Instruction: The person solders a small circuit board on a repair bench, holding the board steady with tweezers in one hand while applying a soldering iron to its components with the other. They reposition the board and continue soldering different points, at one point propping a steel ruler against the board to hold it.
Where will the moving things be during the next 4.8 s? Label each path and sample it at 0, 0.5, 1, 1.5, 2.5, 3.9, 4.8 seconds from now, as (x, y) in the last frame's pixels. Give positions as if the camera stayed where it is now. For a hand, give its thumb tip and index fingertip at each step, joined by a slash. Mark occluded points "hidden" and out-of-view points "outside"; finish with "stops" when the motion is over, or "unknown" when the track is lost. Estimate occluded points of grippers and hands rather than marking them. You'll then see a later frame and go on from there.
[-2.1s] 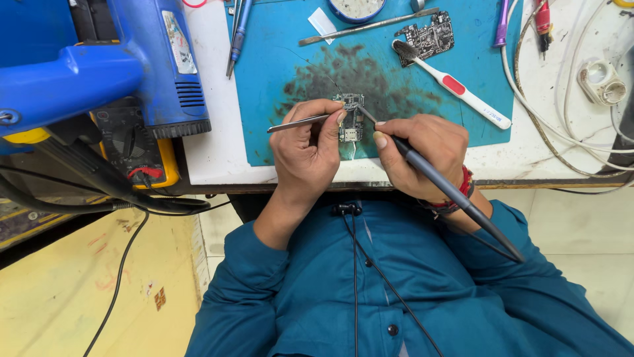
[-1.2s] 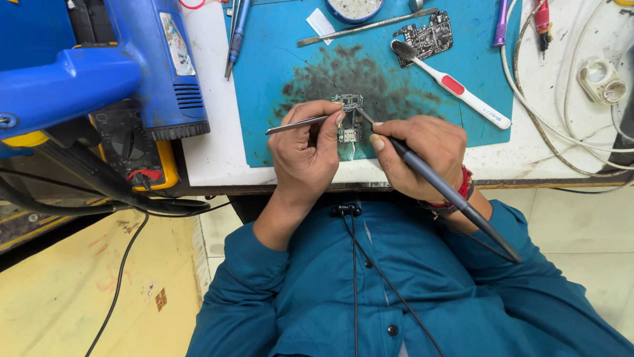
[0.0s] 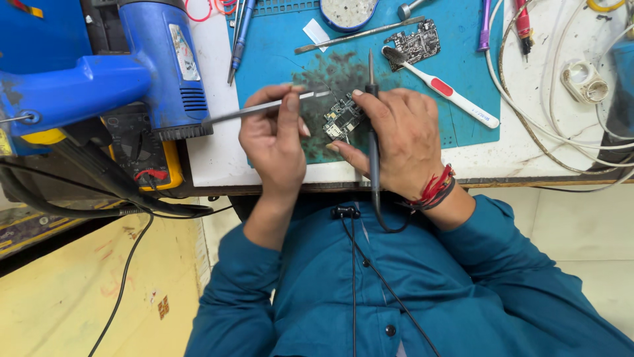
grey soldering iron: (373, 139) (383, 140) (406, 133) (439, 156) (431, 165) stops
steel tweezers: (266, 107) (284, 26) (261, 52) (298, 136) (305, 136) stops
left hand: (293, 99)/(288, 88) (319, 17)/(315, 3) (300, 44)/(296, 34) (333, 124)/(328, 118) (338, 126)/(333, 119) stops
right hand: (335, 144)/(358, 91) (343, 141)/(366, 92) (379, 117)/(407, 82) (395, 129)/(398, 124) (386, 141)/(391, 137) stops

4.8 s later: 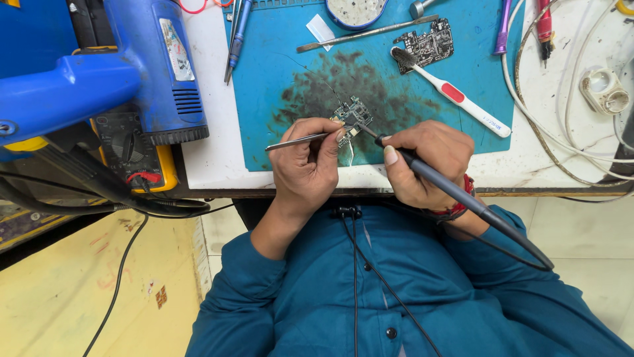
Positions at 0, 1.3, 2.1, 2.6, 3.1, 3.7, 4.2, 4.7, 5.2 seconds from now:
right hand: (389, 146)/(392, 143) (389, 146)/(393, 142) (393, 144)/(395, 140) (394, 143)/(396, 139) (400, 132)/(416, 116) (395, 147)/(399, 143) stops

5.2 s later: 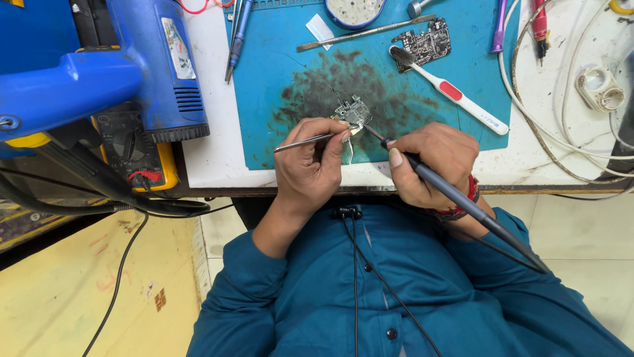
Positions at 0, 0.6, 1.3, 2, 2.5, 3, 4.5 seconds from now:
grey soldering iron: (436, 180) (428, 181) (426, 183) (427, 183) (430, 180) (428, 180) (371, 147)
steel tweezers: (313, 139) (312, 139) (312, 138) (310, 139) (309, 139) (310, 138) (271, 129)
small green circuit board with white wire: (352, 116) (352, 116) (351, 116) (351, 117) (350, 117) (351, 117) (343, 127)
left hand: (346, 131)/(341, 126) (345, 131)/(340, 126) (344, 130)/(339, 125) (342, 129)/(337, 124) (342, 130)/(337, 123) (342, 129)/(337, 124) (298, 121)/(289, 110)
right hand: (395, 147)/(399, 146) (388, 151)/(391, 147) (386, 152)/(390, 147) (388, 153)/(391, 148) (389, 148)/(393, 143) (389, 150)/(391, 144) (345, 143)/(347, 99)

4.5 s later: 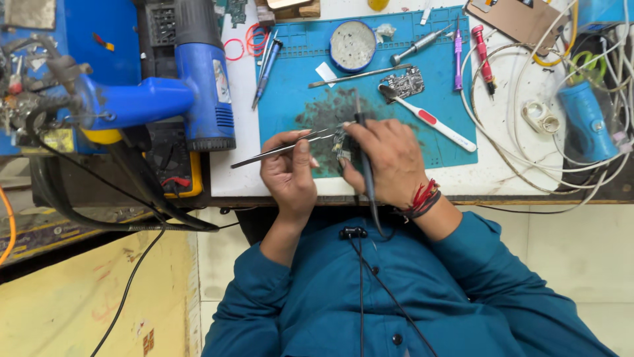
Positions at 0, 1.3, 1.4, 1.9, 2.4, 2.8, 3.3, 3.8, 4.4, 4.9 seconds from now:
grey soldering iron: (367, 164) (415, 176) stops
steel tweezers: (281, 150) (307, 144) stops
left hand: (304, 143)/(297, 134) (335, 140)/(331, 136) stops
right hand: (345, 162)/(346, 123) (375, 155)/(381, 154) (376, 155)/(382, 155) (378, 152)/(382, 152) (378, 153)/(382, 155) (377, 154)/(382, 154) (376, 154)/(382, 154) (377, 152)/(381, 152) stops

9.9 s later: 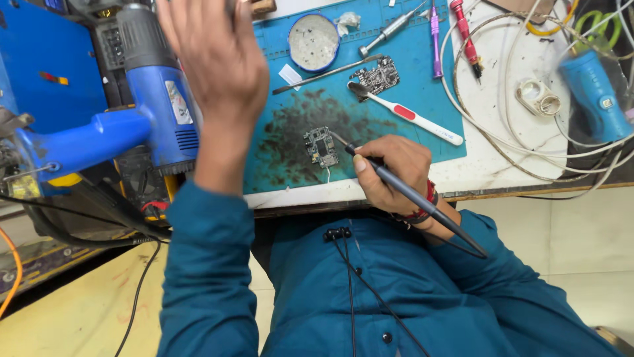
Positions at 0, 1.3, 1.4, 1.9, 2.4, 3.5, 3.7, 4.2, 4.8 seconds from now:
grey soldering iron: (398, 183) (408, 164) (409, 164) (410, 166) stops
steel tweezers: hidden (288, 148) (289, 149) (288, 148) (289, 148) (266, 121) (262, 115) (273, 160) (290, 155)
right hand: (358, 157)/(363, 152) (366, 142)/(371, 145) (366, 141)/(372, 145) (369, 143)/(375, 150) (365, 144)/(371, 148) (359, 145)/(364, 148) (360, 146)/(364, 150) (364, 144)/(370, 150) (367, 145)/(373, 151)

